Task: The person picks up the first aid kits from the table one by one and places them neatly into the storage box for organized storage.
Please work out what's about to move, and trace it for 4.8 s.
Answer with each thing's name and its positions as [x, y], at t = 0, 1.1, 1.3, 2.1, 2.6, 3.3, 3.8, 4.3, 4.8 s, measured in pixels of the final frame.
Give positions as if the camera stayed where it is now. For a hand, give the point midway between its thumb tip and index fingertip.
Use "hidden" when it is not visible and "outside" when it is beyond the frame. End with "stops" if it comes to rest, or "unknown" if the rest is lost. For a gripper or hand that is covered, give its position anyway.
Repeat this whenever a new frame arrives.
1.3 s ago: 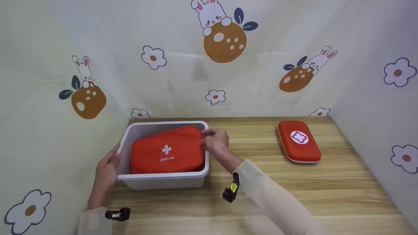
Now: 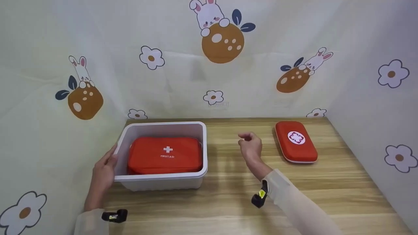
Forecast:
right hand: [236, 141] [284, 142] [292, 144] [303, 153] [304, 157] [306, 155] [307, 155] [309, 156] [305, 156]

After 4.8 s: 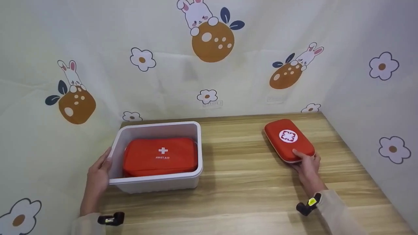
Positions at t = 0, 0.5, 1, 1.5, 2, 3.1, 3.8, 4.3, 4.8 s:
red hard first aid case with round white emblem: [289, 140] [281, 137] [269, 134] [256, 131] [242, 130] [198, 137] [172, 143] [160, 148] [157, 148]
right hand: [300, 151] [292, 147] [282, 144] [272, 142] [261, 138] [223, 140] [197, 141] [183, 145] [182, 142]

